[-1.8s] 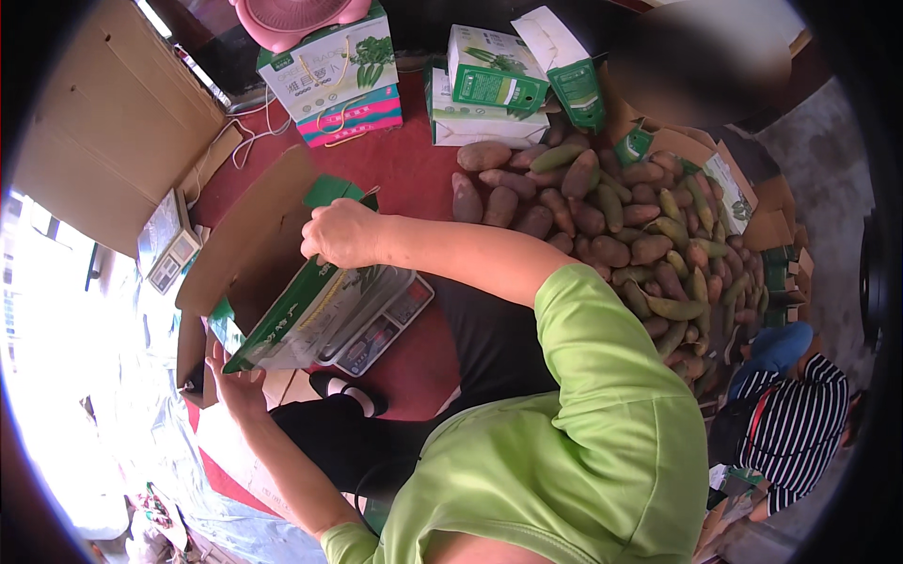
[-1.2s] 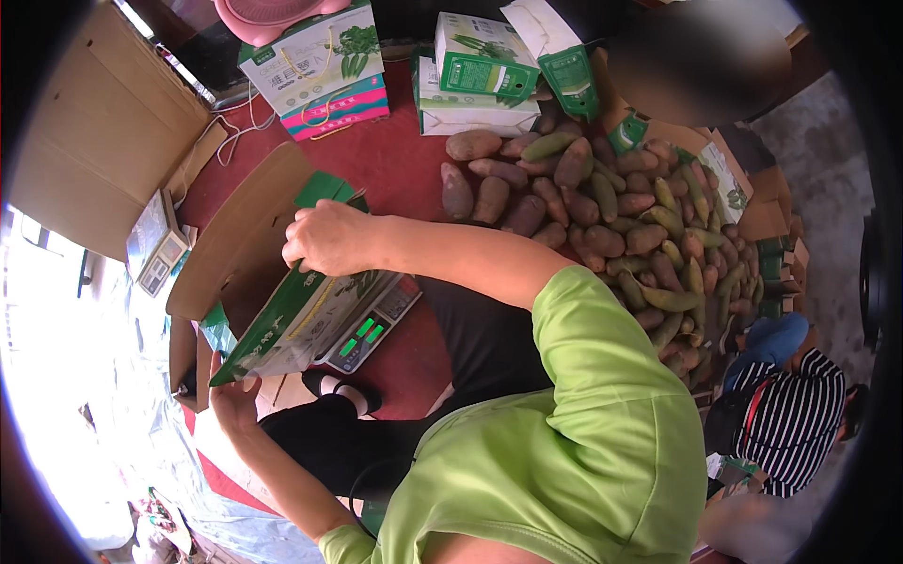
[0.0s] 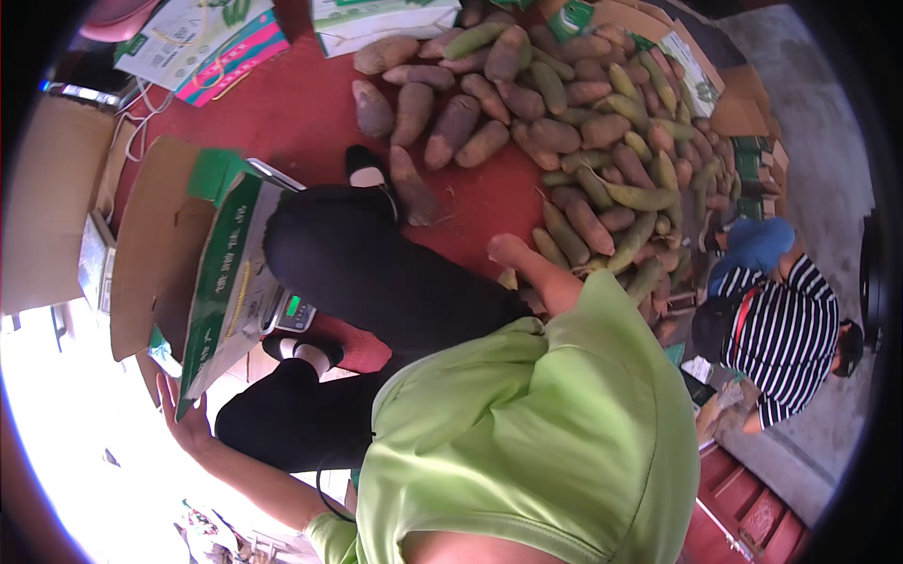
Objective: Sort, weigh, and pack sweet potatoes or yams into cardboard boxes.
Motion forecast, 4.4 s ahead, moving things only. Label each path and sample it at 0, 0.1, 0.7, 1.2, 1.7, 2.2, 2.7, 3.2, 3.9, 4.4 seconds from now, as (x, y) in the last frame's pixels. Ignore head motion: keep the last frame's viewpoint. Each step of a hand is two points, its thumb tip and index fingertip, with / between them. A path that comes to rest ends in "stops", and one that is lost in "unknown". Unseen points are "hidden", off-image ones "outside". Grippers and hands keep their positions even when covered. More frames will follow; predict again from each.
long green sweet potato: hidden hidden (516, 285) (507, 251) (342, 64) (169, 264) hidden hidden hidden hidden
tapered green sweet potato: hidden hidden hidden hidden (464, 256) (464, 256) (464, 256) (464, 256) (470, 249) (437, 232)
left hand: (164, 389)/(161, 367) (163, 390)/(159, 368) (167, 384)/(164, 363) (173, 375)/(170, 357) (158, 394)/(153, 377) (198, 377)/(189, 373) (193, 386)/(187, 383) (153, 392)/(169, 372) (158, 395)/(183, 386) (169, 388)/(193, 387)
right hand: (499, 260)/(502, 257) (500, 266)/(503, 262) (505, 285)/(507, 268) (504, 250)/(506, 228) (381, 53)/(373, 11) (180, 263)/(159, 262) (238, 163)/(226, 145) (507, 229)/(512, 224) (479, 244)/(491, 239) (476, 221)/(479, 200)

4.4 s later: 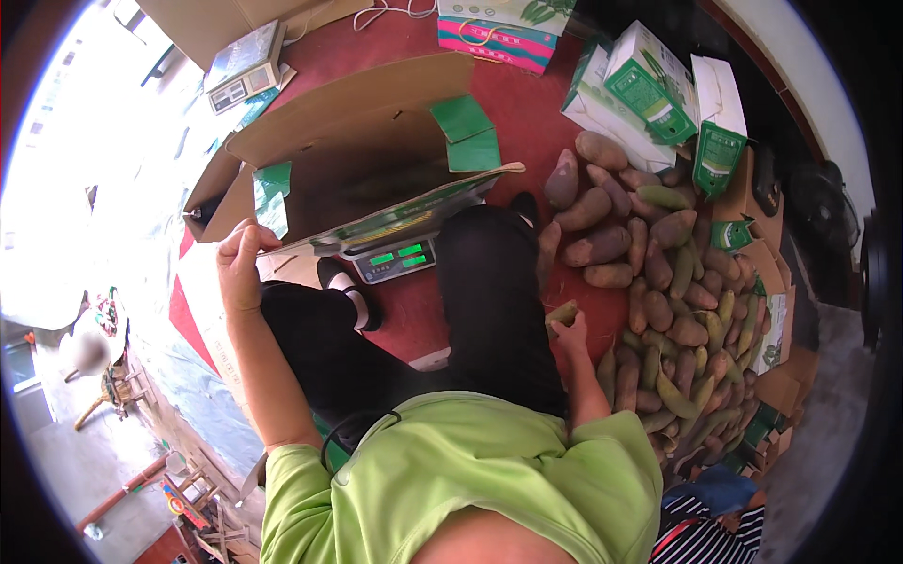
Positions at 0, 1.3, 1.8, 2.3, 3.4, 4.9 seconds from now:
dark green sweet potato: (626, 378) (626, 378) (626, 378) (626, 378) (600, 332) hidden
reddish sweet potato: hidden hidden hidden (622, 389) (602, 387) (606, 344)
left hand: (254, 225)/(273, 245) (270, 236)/(279, 241) (223, 215)/(252, 215) (186, 210)/(223, 206) (243, 224)/(262, 236) (228, 214)/(248, 223)
right hand: (555, 322)/(569, 308) (424, 132)/(419, 101) (599, 347)/(603, 344) (604, 397)/(614, 394) (610, 351)/(620, 347) (600, 239)/(602, 225)

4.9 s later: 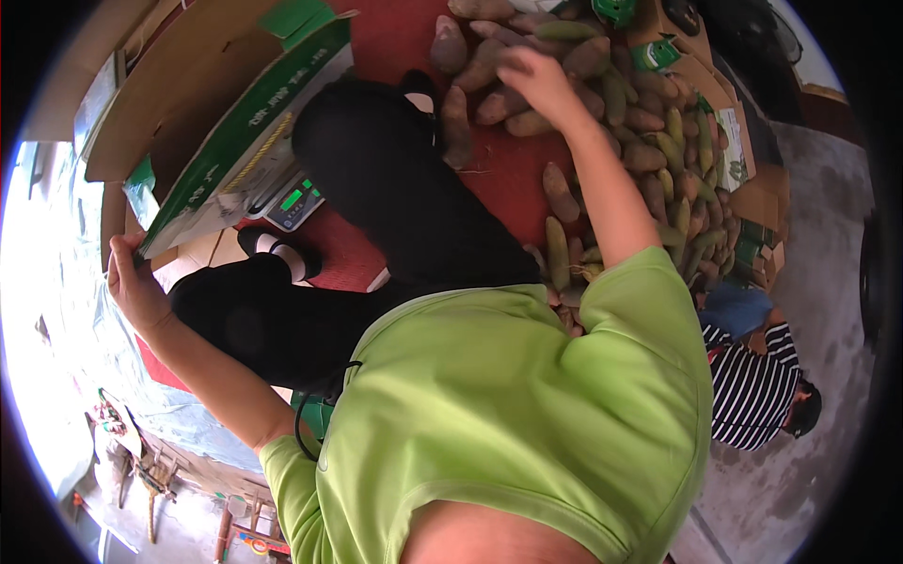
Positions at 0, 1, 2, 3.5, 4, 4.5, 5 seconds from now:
left hand: (113, 244)/(135, 240) (96, 257)/(121, 246) (149, 235)/(162, 239) (129, 242)/(148, 242) (89, 266)/(122, 249) (83, 279)/(115, 258) (87, 277)/(119, 255)
right hand: (501, 74)/(497, 60) (544, 242)/(561, 225) (546, 228)/(549, 207) (475, 58)/(473, 49) (516, 247)/(516, 234) (510, 287)/(505, 279) (511, 295)/(512, 282)

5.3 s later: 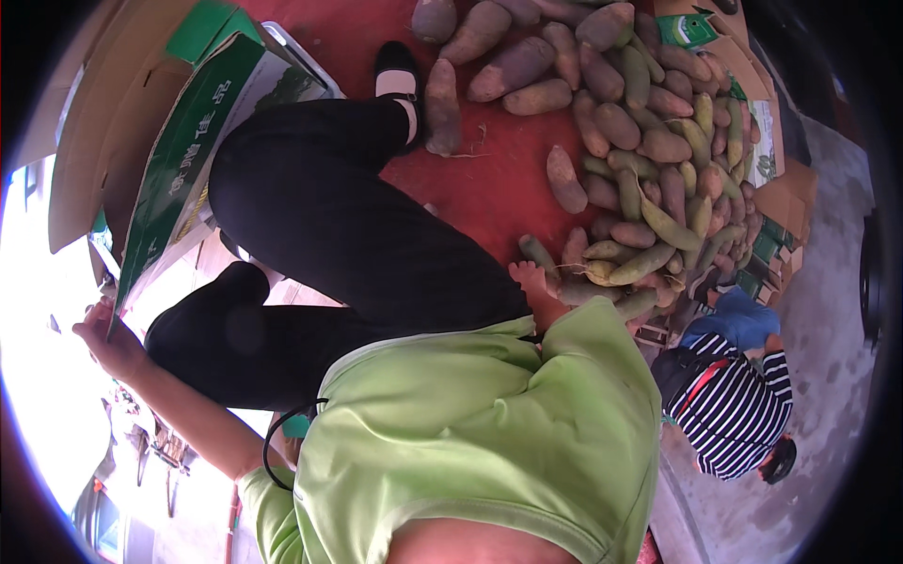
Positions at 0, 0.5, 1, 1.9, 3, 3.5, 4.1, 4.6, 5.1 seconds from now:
green and white cardboard box: (167, 148) (168, 146) (165, 145) (100, 212) (163, 157) (164, 148) (170, 158) (141, 172) (121, 193)
purple-brown sweet potato: (543, 292) (481, 146) (507, 143) (111, 47) hidden hidden hidden (170, 215) (170, 215)
plump green sweet potato: (539, 257) (539, 257) (539, 257) (539, 257) (539, 257) (539, 257) (533, 263) (512, 181) outside
left hand: (77, 335)/(99, 307) (75, 336)/(99, 307) (88, 322)/(113, 307) (113, 322)/(123, 316) (95, 309)/(113, 303) (70, 343)/(87, 312) (76, 348)/(91, 319) (85, 320)/(105, 308) (88, 311)/(109, 306)
right hand: (510, 283)/(514, 268) (479, 165)/(494, 128) (498, 165)/(514, 152) (186, 9)/outside (451, 25)/(446, 8) (536, 229)/(538, 210) (531, 250)/(529, 240) (536, 176)/(533, 152) unknown

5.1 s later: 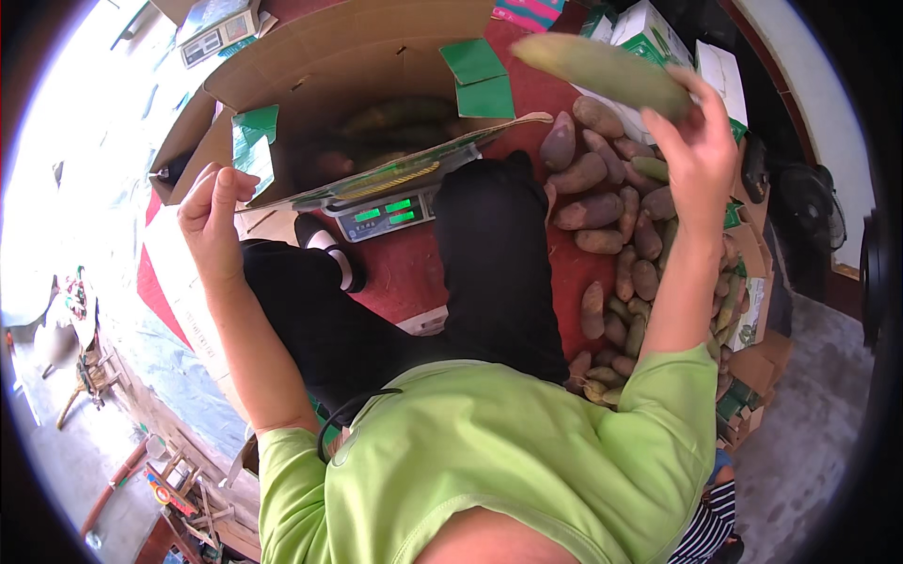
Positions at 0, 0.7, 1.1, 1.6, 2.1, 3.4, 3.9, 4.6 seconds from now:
green and white cardboard box: (367, 113) (365, 123) (357, 104) (351, 111) (343, 106) (356, 114) (370, 126) (347, 108)
long yellow-green sweet potato: (628, 392) (628, 392) (628, 392) (628, 392) (637, 389) (459, 42) hidden hidden
left hand: (231, 165)/(247, 184) (194, 174)/(218, 177) (163, 171)/(197, 170) (151, 165)/(188, 163) (155, 170)/(189, 171) (255, 175)/(266, 196) (244, 175)/(257, 190) (173, 163)/(192, 160)
right hand: (648, 113)/(666, 76) (581, 118)/(581, 106) (598, 301)/(602, 298) (584, 369)/(586, 365) (604, 397)/(604, 388) (531, 15)/outside (591, 106)/(585, 91) (606, 372)/(607, 366)

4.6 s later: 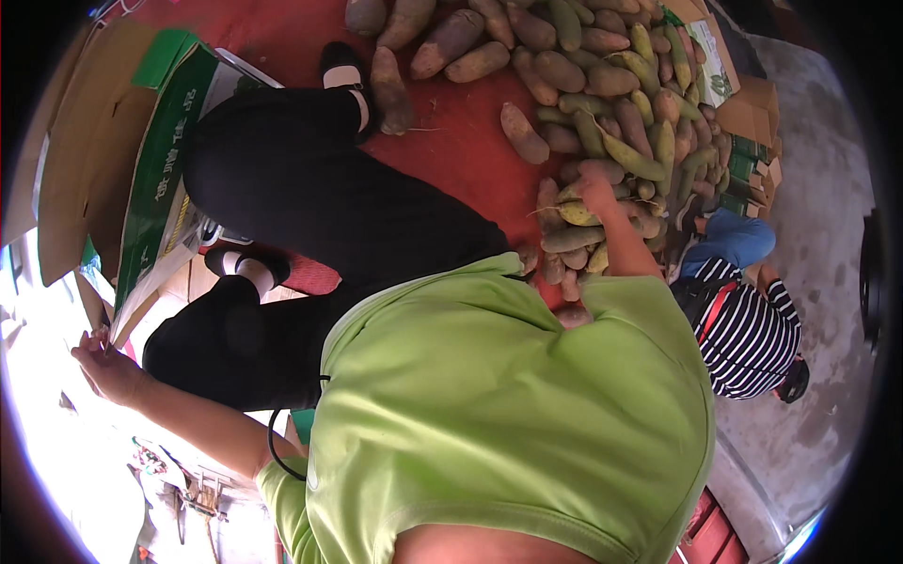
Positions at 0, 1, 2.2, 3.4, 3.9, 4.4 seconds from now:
green and white cardboard box: (134, 176) (143, 200) (140, 181) (159, 191) (157, 185) (137, 167)
yellowish sweet potato with a long root: (578, 213) (570, 204) outside (190, 146) stops
left hand: (75, 349)/(84, 330) (76, 342)/(85, 325) (83, 332)/(93, 322) (82, 330)/(88, 317) (78, 334)/(84, 319) (86, 354)/(88, 333)
right hand: (578, 188)/(576, 181) (564, 186)/(563, 186) outside outside (477, 125)/(475, 121) outside

